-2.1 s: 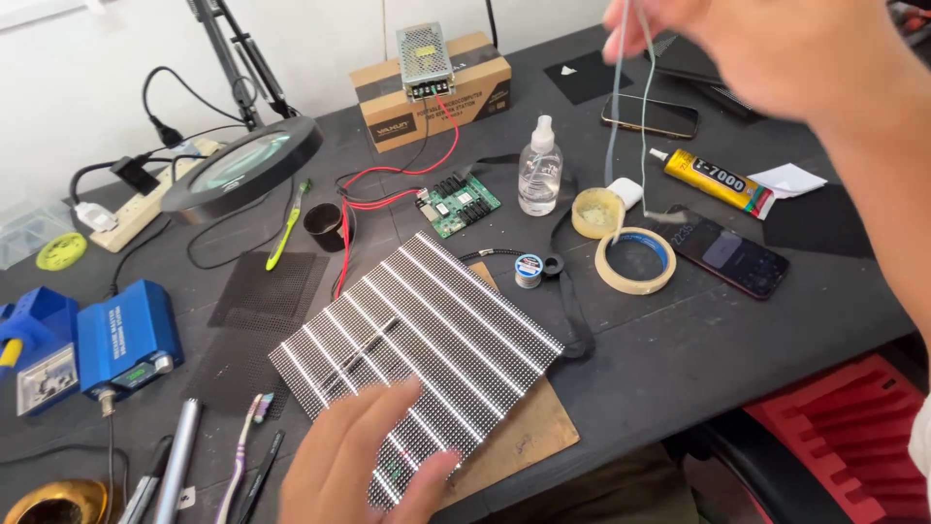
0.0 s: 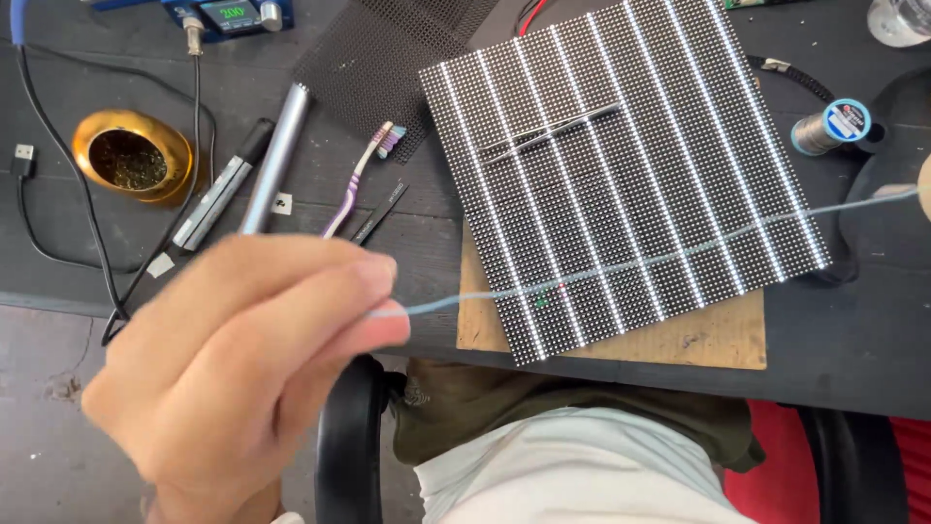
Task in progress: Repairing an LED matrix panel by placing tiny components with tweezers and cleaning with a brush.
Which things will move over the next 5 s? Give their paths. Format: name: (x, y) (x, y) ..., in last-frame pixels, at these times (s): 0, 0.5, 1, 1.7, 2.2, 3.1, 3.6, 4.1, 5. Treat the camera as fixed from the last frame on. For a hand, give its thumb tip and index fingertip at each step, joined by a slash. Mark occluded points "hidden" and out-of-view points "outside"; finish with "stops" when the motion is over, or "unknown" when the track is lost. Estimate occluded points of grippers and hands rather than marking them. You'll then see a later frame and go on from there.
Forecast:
thin pale blue-green jumper wire with probe tips: (640, 263) (563, 302) (610, 372) (577, 303) (565, 283) (576, 267) (566, 267) (567, 261) (567, 273)
left hand: (393, 310)/(370, 273) (296, 393)/(397, 355) (436, 298)/(458, 286) (488, 249)/(484, 214) (502, 249)/(521, 237) (508, 245)/(531, 236) (507, 242)/(530, 233) (505, 244)/(528, 227) (518, 253)/(526, 229)

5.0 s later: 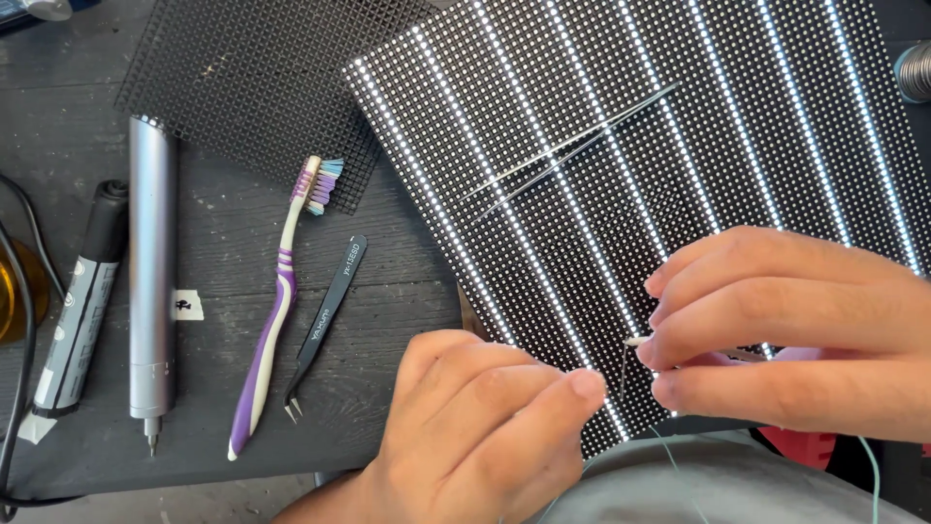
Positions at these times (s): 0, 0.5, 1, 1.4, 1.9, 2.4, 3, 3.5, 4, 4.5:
thin pale blue-green jumper wire with probe tips: (672, 460) outside outside outside outside outside (686, 482) stops
left hand: (569, 407)/(583, 378) (615, 428)/(606, 425) (638, 482)/(616, 463) (629, 500)/(610, 490) (603, 466)/(579, 474) (572, 423)/(559, 397) (575, 401)/(570, 389) (562, 404)/(585, 395) (555, 397)/(583, 408) (576, 407)/(588, 416)
right hand: (706, 401)/(651, 391) (701, 468)/(664, 447) (674, 456)/(666, 449) (668, 487)/(617, 440) (685, 416)/(661, 411) (664, 389)/(637, 402) (657, 393)/(641, 390) (651, 383)/(630, 380) (659, 383)/(631, 376) (661, 387)/(627, 378)

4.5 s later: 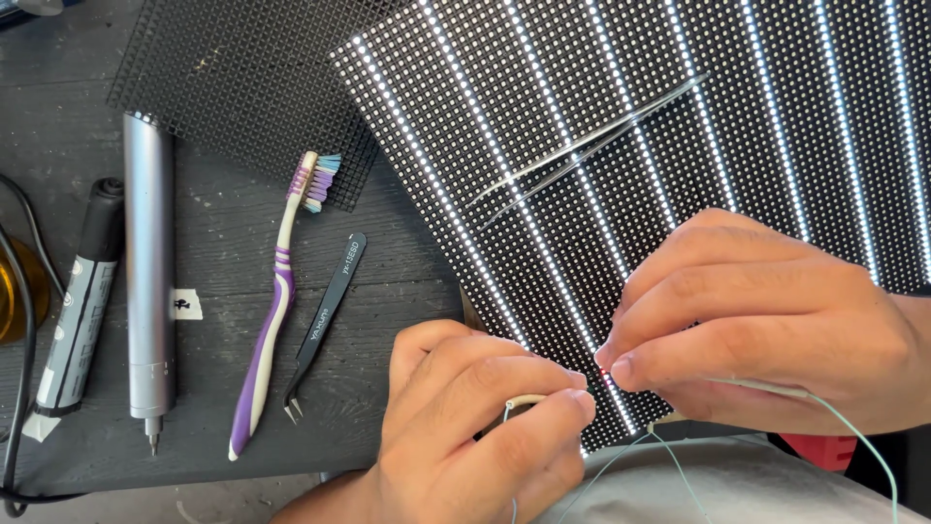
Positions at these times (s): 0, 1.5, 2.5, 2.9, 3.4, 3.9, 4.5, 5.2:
thin pale blue-green jumper wire with probe tips: (682, 473) (691, 469) (693, 470) (693, 467) (691, 471) (695, 467) (693, 468) (618, 450)
left hand: (566, 399)/(579, 408) (568, 384)/(589, 402) (569, 381)/(592, 401) (569, 378)/(591, 398) (569, 378)/(591, 398) (564, 376)/(594, 398) (573, 379)/(593, 396) (585, 449)/(583, 427)
right hand: (655, 379)/(619, 370) (659, 378)/(622, 374) (657, 386)/(620, 379) (657, 383)/(620, 376) (654, 386)/(617, 380) (660, 385)/(620, 376) (654, 382)/(618, 376) (678, 454)/(660, 438)

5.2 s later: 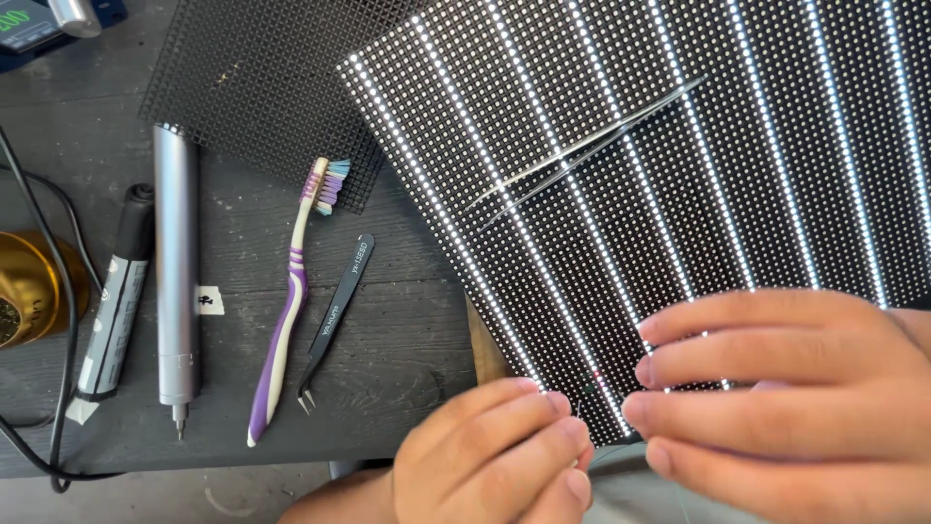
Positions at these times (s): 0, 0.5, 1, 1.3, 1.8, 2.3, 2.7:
left hand: (577, 461)/(576, 438) (589, 442)/(595, 435) (584, 449)/(588, 427) (586, 446)/(585, 426) (588, 444)/(588, 427) (588, 435)/(594, 428) (590, 436)/(598, 436)
right hand: (671, 470)/(654, 452) (660, 470)/(650, 448) (653, 477)/(651, 435) (649, 471)/(649, 434) (658, 466)/(651, 449) (651, 458)/(647, 432) (657, 455)/(650, 433)

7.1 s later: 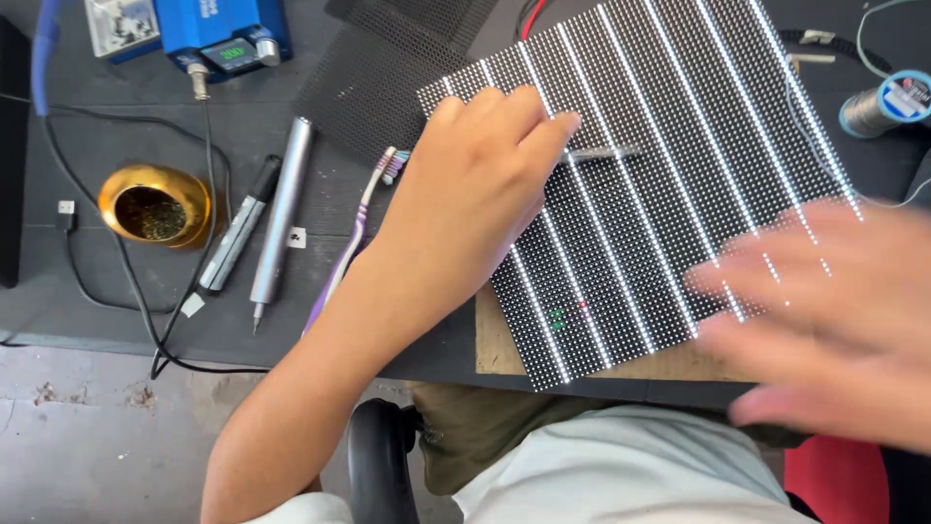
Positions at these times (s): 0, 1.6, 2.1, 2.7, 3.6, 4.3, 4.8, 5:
silver metal tweezers: (585, 154) (443, 366) (515, 340) (535, 338) (548, 323) (556, 322) stops
left hand: (525, 153)/(562, 127) (480, 344)/(468, 337) (507, 372)/(503, 373) (531, 362)/(535, 336) (539, 348)/(544, 331) (542, 346)/(550, 327) (551, 351)/(556, 330) (553, 349)/(557, 328)
right hand: (733, 415)/(707, 331) outside/(866, 15) unknown

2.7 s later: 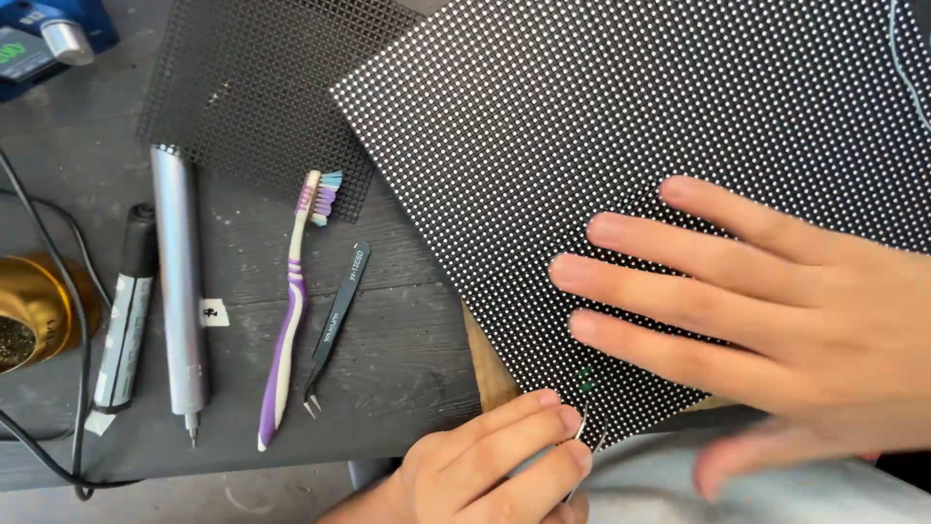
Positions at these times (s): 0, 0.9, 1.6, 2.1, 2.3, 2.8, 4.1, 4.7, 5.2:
silver metal tweezers: (580, 445) (588, 404) (598, 401) (604, 399) (606, 398) stops
left hand: (581, 485)/(581, 446) (584, 448)/(584, 418) (586, 440)/(593, 414) (598, 443)/(601, 416) (599, 439)/(602, 412) (606, 446)/(599, 415) (601, 443)/(604, 418) (600, 447)/(602, 418) (605, 451)/(601, 420)
right hand: (682, 510)/(579, 318) (648, 439)/(573, 273) (656, 440)/(580, 271) (666, 442)/(591, 273) (667, 442)/(596, 274) (670, 440)/(596, 276) (671, 443)/(597, 279) stops

